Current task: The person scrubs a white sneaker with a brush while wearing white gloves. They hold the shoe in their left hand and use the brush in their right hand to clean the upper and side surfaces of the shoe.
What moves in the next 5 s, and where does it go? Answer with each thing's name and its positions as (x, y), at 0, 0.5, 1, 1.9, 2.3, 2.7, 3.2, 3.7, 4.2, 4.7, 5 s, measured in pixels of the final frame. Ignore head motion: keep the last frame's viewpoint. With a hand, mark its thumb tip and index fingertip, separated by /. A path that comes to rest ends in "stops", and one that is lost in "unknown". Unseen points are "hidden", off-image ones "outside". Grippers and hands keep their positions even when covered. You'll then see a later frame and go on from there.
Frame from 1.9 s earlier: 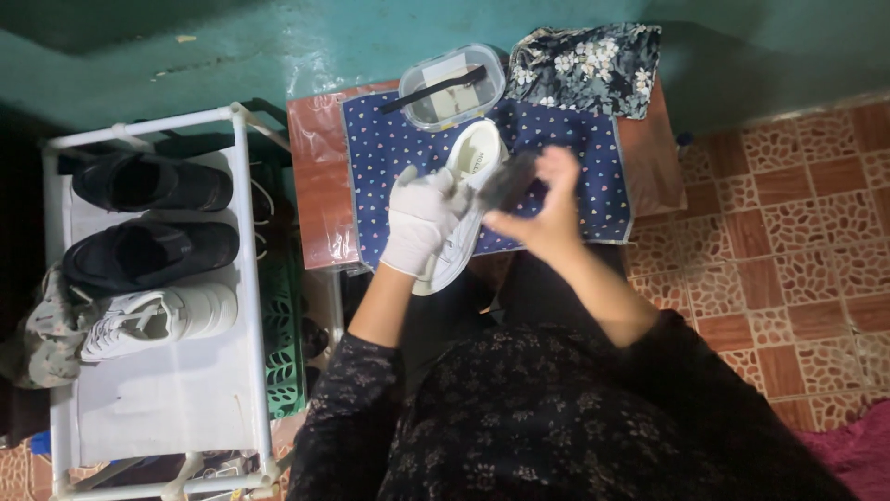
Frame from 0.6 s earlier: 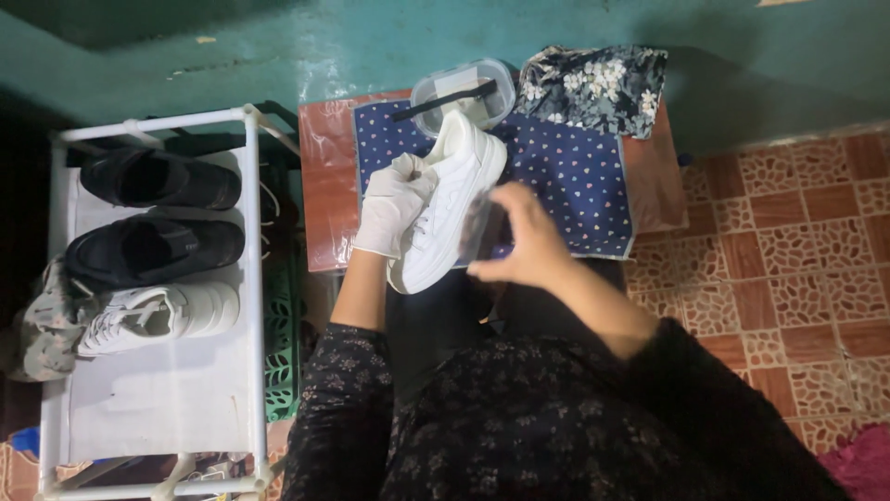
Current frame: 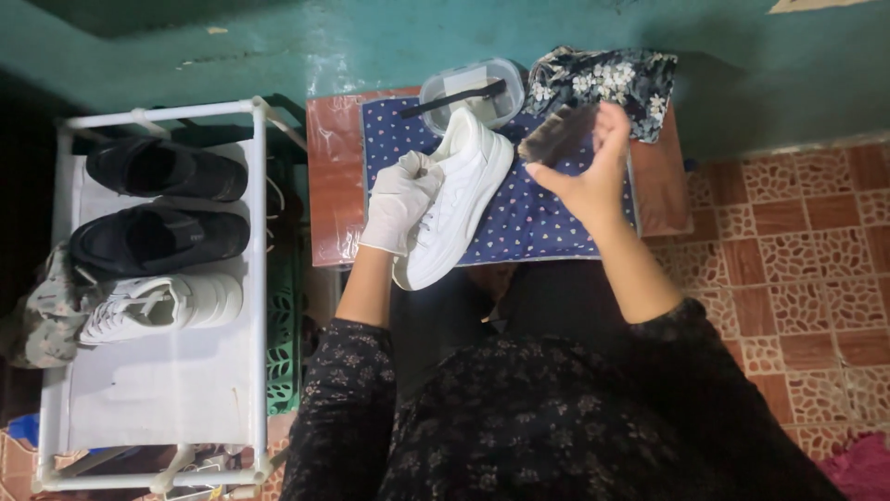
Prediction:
white sneaker: (455, 200) (455, 204) (458, 205) (461, 206) (463, 207) (473, 212) stops
dark scrubbing brush: (558, 134) (498, 202) (500, 211) (476, 250) (474, 258) (494, 236) (474, 263) (470, 261) (490, 232) (543, 186) (517, 201)
left hand: (438, 171)/(435, 170) (444, 175)/(440, 173) (444, 177)/(440, 176) (453, 179)/(446, 179) (458, 183)/(450, 183) (476, 196)/(466, 190) stops
right hand: (522, 174)/(597, 108) (479, 248)/(515, 177) (483, 248)/(523, 183) (464, 278)/(494, 216) (465, 287)/(491, 222) (478, 277)/(509, 218) (466, 292)/(486, 228) (465, 289)/(481, 225) (475, 275)/(495, 211) (516, 225)/(573, 155) (501, 233)/(551, 167)

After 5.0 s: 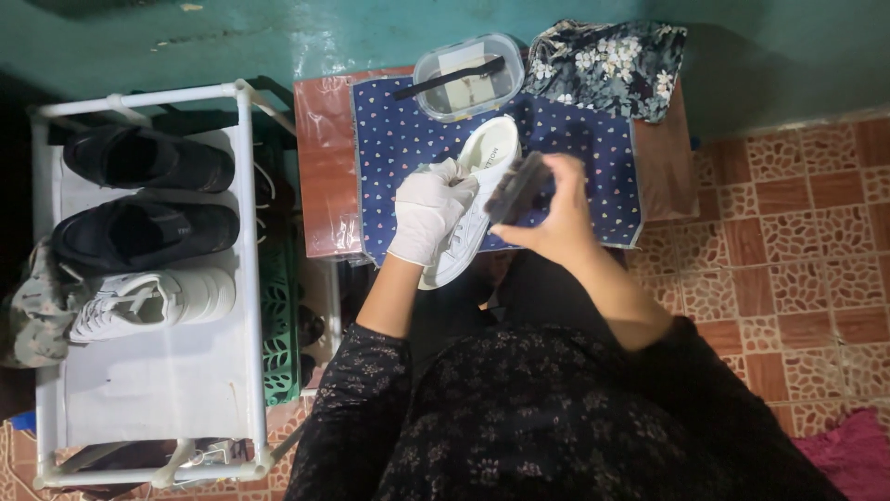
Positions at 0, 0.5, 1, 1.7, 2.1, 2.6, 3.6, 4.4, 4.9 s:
dark scrubbing brush: (516, 189) (520, 176) (521, 174) (532, 164) (523, 184) (508, 207) (514, 187) (511, 189) (506, 209)
right hand: (500, 223)/(552, 153) (504, 208)/(556, 142) (506, 208)/(552, 138) (504, 207)/(552, 138) (506, 224)/(551, 152) (494, 247)/(537, 164) (499, 232)/(549, 150) (494, 231)/(543, 152) (496, 248)/(533, 165)

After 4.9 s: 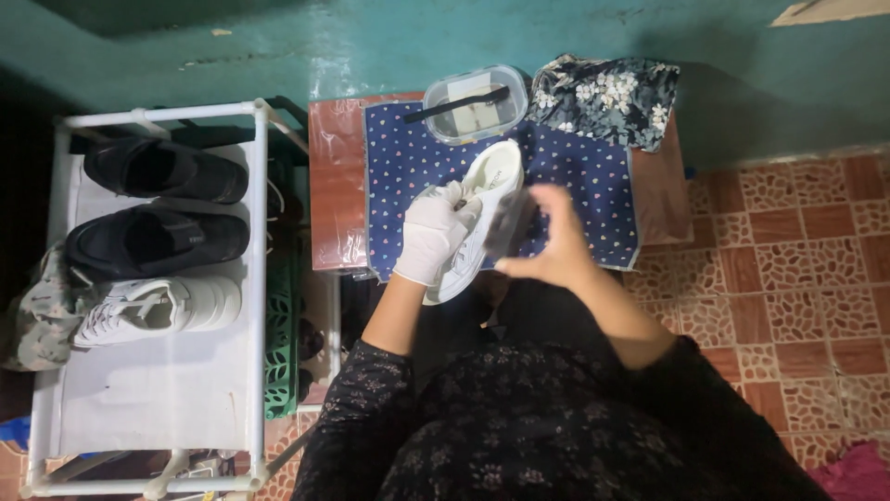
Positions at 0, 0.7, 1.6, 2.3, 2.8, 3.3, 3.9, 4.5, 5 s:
white sneaker: (471, 223) (474, 220) (469, 223) (467, 224) (462, 216) (437, 212) (437, 204) (439, 211) (439, 214)
dark scrubbing brush: (510, 225) (479, 276) (564, 238) (597, 236) (620, 219) (573, 220) (495, 224) (559, 216) (493, 206)
left hand: (476, 203)/(467, 202) (475, 204)/(469, 201) (478, 190)/(478, 183) (485, 189)/(471, 189) (445, 213)/(441, 208) (445, 200)/(446, 185) (432, 169)/(429, 159) (418, 164)/(385, 164) (353, 180)/(394, 159)
right hand: (499, 263)/(537, 184) (473, 313)/(490, 250) (551, 269)/(612, 212) (579, 268)/(652, 214) (603, 247)/(686, 200) (559, 255)/(631, 190) (495, 279)/(525, 184) (585, 238)/(594, 177) (492, 258)/(507, 167)

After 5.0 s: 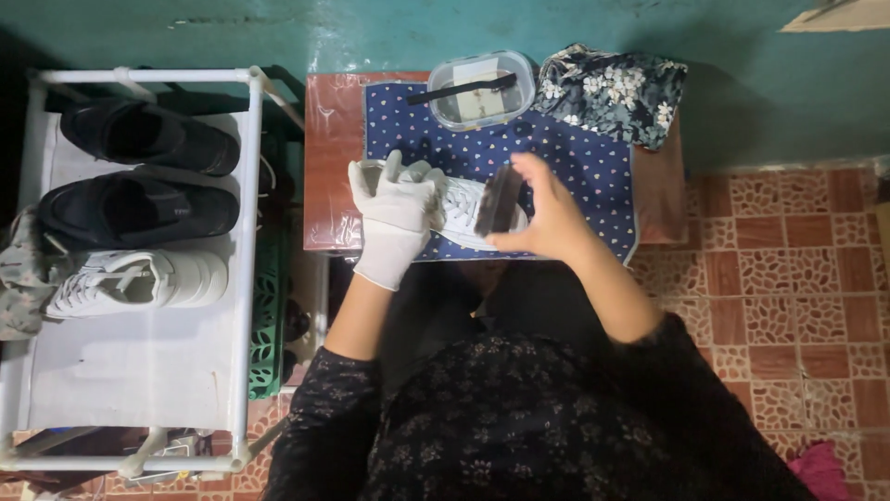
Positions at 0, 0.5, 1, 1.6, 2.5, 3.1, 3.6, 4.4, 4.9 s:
dark scrubbing brush: (498, 202) (494, 214) (497, 206) (495, 219) (503, 222) (516, 231) (523, 231) (525, 241) (520, 243)
left hand: (354, 165)/(398, 147) (367, 166)/(399, 152) (353, 164)/(394, 155) (354, 165)/(394, 156) (362, 169)/(400, 150) (389, 167)/(403, 158) (354, 172)/(396, 154) (383, 169)/(392, 155) (369, 168)/(390, 155)
right hand: (494, 254)/(514, 163) (490, 263)/(493, 178) (492, 260)/(495, 171) (497, 254)/(512, 160) (499, 258)/(516, 170) (517, 275)/(521, 185) (528, 278)/(522, 194) (523, 275)/(538, 203) (519, 275)/(536, 202)

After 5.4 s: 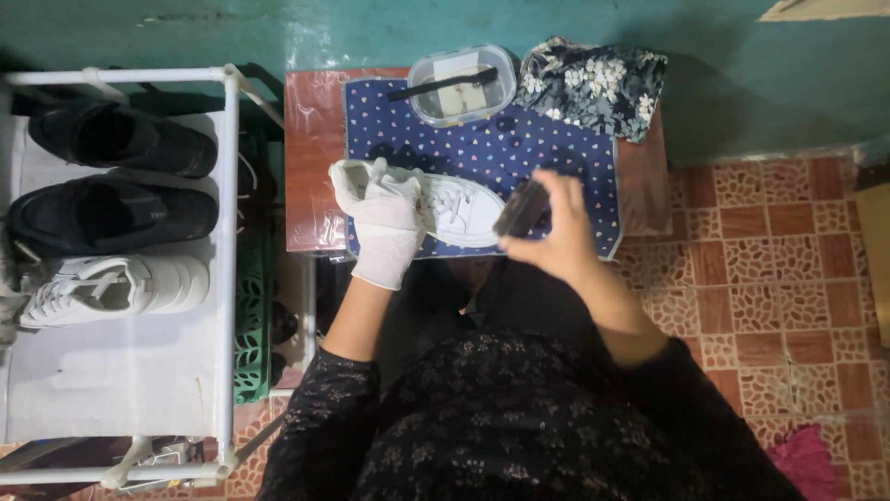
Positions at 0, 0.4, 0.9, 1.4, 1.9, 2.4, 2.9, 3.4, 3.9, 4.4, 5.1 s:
dark scrubbing brush: (521, 210) (573, 159) (602, 170) (586, 165) (578, 170) (578, 172) (578, 172) (578, 170) (514, 209) (491, 210) (493, 214)
left hand: (377, 164)/(391, 154) (347, 166)/(374, 152) (371, 163)/(376, 151) (342, 165)/(366, 154) (357, 163)/(371, 158) (372, 160)/(372, 159) (391, 166)/(378, 165) (404, 165)/(371, 163) (419, 168)/(367, 163) (415, 171)/(379, 163) (424, 173)/(371, 166)
right hand: (507, 254)/(532, 179) (548, 195)/(609, 130) (645, 198)/(601, 148) (556, 200)/(639, 144) (559, 211)/(637, 149) (500, 293)/(500, 290) (549, 235)/(569, 222) (548, 205)/(627, 144) (504, 254)/(527, 168) (476, 252)/(510, 205) (484, 254)/(507, 182)

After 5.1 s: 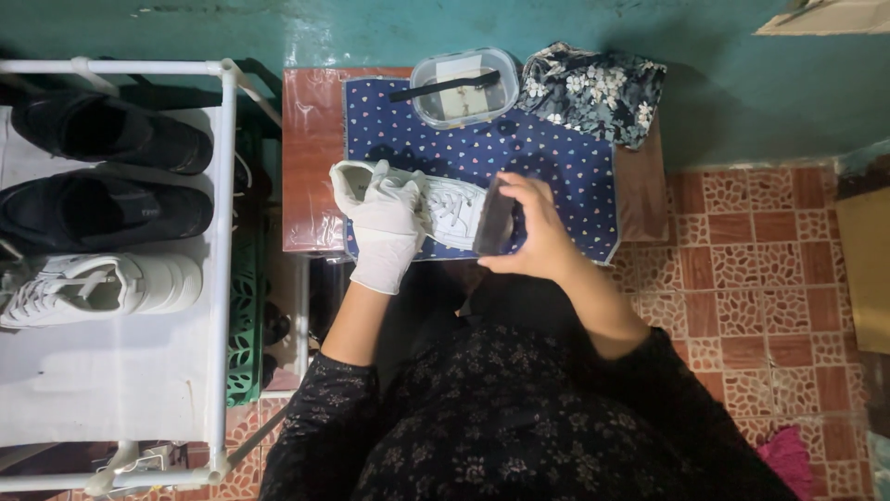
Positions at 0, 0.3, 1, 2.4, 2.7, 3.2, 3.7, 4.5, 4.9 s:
white sneaker: (421, 207) (419, 208) (422, 207) (422, 206) (421, 205) (423, 205) (425, 204) (426, 204) (420, 187)
dark scrubbing brush: (494, 216) (485, 219) (497, 229) (519, 232) (521, 235) (516, 238) (532, 226) (585, 208) (586, 200)
left hand: (425, 173)/(371, 164) (426, 178)/(366, 165) (428, 175)/(367, 158) (428, 178)/(361, 159) (428, 178)/(365, 158) (424, 176)/(367, 158) (425, 173)/(374, 158) (419, 176)/(350, 151) (395, 159)/(354, 151)
right hand: (484, 256)/(509, 184) (480, 262)/(482, 192) (492, 263)/(496, 196) (503, 271)/(539, 210) (508, 276)/(541, 214) (505, 272)/(550, 204) (519, 264)/(563, 203) (556, 241)/(626, 189) (555, 237)/(625, 184)

